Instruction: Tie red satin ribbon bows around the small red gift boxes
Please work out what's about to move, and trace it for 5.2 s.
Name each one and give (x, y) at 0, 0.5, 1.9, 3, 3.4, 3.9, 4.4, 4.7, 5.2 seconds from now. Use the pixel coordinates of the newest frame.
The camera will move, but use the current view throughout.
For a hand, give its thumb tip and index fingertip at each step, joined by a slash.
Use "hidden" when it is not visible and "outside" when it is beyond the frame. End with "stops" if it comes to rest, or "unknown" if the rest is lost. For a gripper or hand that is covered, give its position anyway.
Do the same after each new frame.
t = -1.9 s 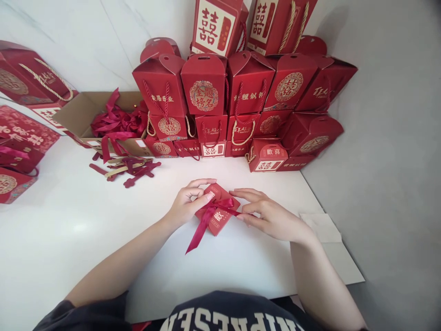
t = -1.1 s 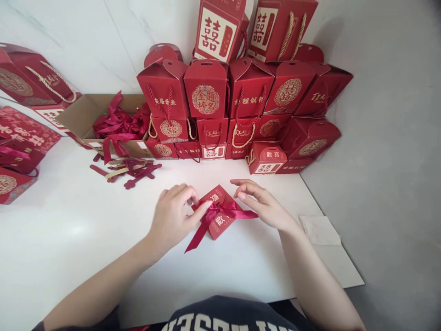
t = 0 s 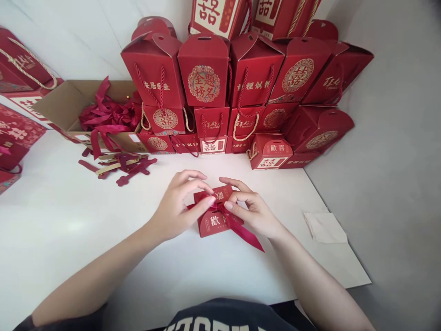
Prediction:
small red gift box with cream label: (214, 211) (225, 215) (223, 212) (217, 211) (217, 213) (213, 211) stops
left hand: (209, 198)/(209, 194) (223, 211)/(221, 210) (210, 207)/(211, 209) (219, 204)/(204, 203) (212, 201)/(199, 214) (212, 196)/(207, 210) (215, 222)/(206, 214) (214, 223)/(204, 212) (213, 221)/(206, 208)
right hand: (227, 203)/(231, 215) (227, 192)/(232, 204) (250, 239)/(247, 253) (237, 259)/(216, 249) (249, 230)/(243, 252) (242, 238)/(247, 254) (252, 200)/(242, 202) (224, 203)/(221, 209) (229, 204)/(218, 208)

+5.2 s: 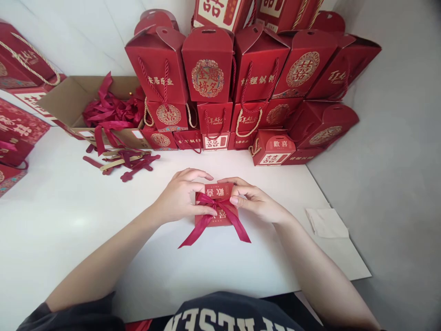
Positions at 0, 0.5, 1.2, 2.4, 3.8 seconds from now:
left hand: (216, 215)/(209, 202) (210, 203)/(204, 203) (222, 207)/(210, 204) (217, 212)/(197, 202) (209, 190)/(198, 201)
right hand: (232, 198)/(221, 202) (233, 196)/(235, 208) (230, 173)/(236, 197) (215, 202)/(218, 203) (228, 181)/(222, 183)

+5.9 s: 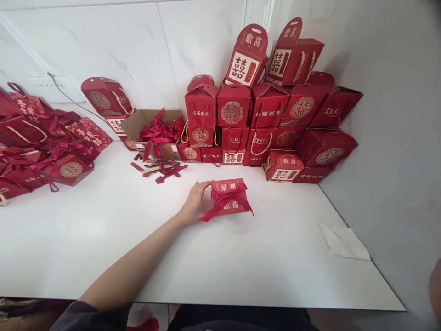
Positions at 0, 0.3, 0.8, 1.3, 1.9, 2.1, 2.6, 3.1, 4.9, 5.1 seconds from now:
small red gift box with cream label: (229, 197) (225, 191) (214, 198) (123, 200) (24, 198) stops
red satin ribbon bow: (227, 196) (227, 181) (211, 189) (116, 189) (5, 185) (5, 185) (5, 185) (5, 185) hidden hidden
long red satin ribbon: hidden hidden hidden hidden hidden hidden (150, 143) (190, 142) (230, 215) (231, 215)
left hand: (218, 212)/(214, 182) (214, 204)/(218, 192) (222, 219)/(203, 179) (130, 215)/(113, 196) (150, 182)/(135, 171) (157, 172)/(154, 165) (150, 141)/(148, 145) (194, 145)/(200, 142) (208, 160)/(211, 155) (204, 151)/(205, 147)

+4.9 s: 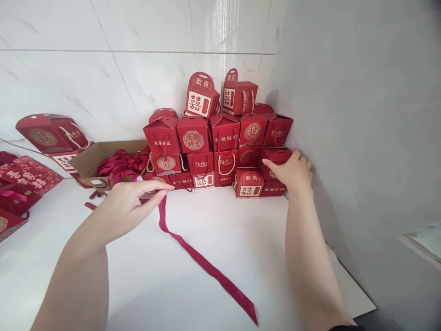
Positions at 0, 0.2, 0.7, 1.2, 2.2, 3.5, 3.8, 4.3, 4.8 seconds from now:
red gift box with red cord handle: (277, 164) (280, 162) (243, 181) (191, 215) (197, 214) (198, 217) stops
long red satin ribbon: (196, 256) (197, 256) (168, 227) (161, 245) (257, 254) (242, 249) (238, 251) (243, 249) (244, 250)
left hand: (167, 196)/(173, 190) (162, 188)/(166, 182) (115, 165)/(106, 154) (188, 200)/(179, 164) (197, 207)/(200, 197) (192, 188)/(197, 187) (197, 209)/(199, 202) (186, 202)/(194, 192) (187, 200)/(193, 198)
right hand: (264, 161)/(295, 150) (269, 162)/(302, 144) (249, 194)/(252, 150) (202, 200)/(190, 194) (221, 187)/(221, 179) (203, 195)/(201, 191) (201, 197)/(208, 192) (201, 202)/(205, 199) (201, 201)/(195, 204)

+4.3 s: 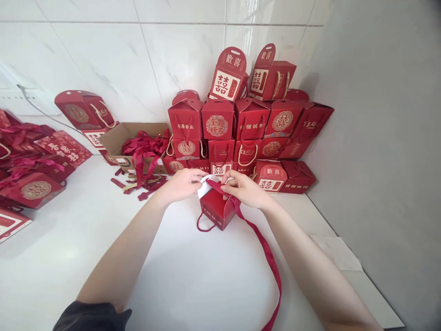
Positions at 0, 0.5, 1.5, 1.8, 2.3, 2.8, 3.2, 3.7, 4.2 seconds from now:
red gift box with red cord handle: (218, 204) (219, 204) (217, 204) (213, 205) (213, 206) (207, 215) (209, 218) stops
long red satin ribbon: (262, 239) (263, 240) (236, 213) (235, 203) (222, 192) (226, 189) (221, 196) (217, 190) (218, 189)
left hand: (205, 186)/(213, 177) (206, 184)/(212, 183) (215, 201)/(210, 191) (211, 193)/(202, 197) (190, 188)/(176, 195) (186, 181)/(192, 188) (210, 171)/(203, 158) (226, 177)/(225, 169) (228, 179)/(225, 182)
right hand: (221, 188)/(224, 185) (220, 186)/(214, 189) (234, 210)/(245, 211) (229, 200)/(230, 199) (239, 187)/(237, 184) (274, 155)/(281, 146) (248, 162)/(258, 146) (228, 173)/(236, 161) (235, 166)/(234, 164)

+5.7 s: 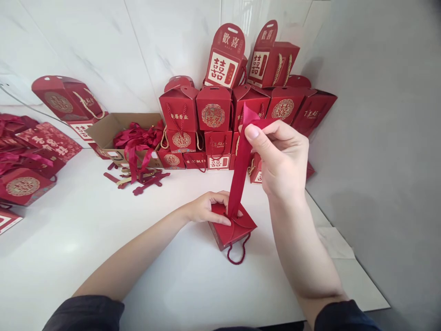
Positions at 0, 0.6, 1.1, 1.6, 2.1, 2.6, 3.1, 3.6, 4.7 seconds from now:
long red satin ribbon: (240, 165) (244, 169) (250, 175) (235, 204) (236, 203) (239, 200) (240, 193) (237, 200) (244, 200)
left hand: (230, 226)/(240, 211) (233, 220)/(241, 219) (233, 220)/(236, 217) (234, 220)/(235, 219) (234, 220)/(236, 219) stops
right hand: (250, 128)/(252, 145) (258, 131)/(259, 146) (254, 146)/(250, 156) (244, 212)/(235, 207) (236, 216)/(227, 201) (238, 204)/(234, 204) (248, 199)/(242, 193) (234, 209)/(229, 205) (257, 191)/(250, 191)

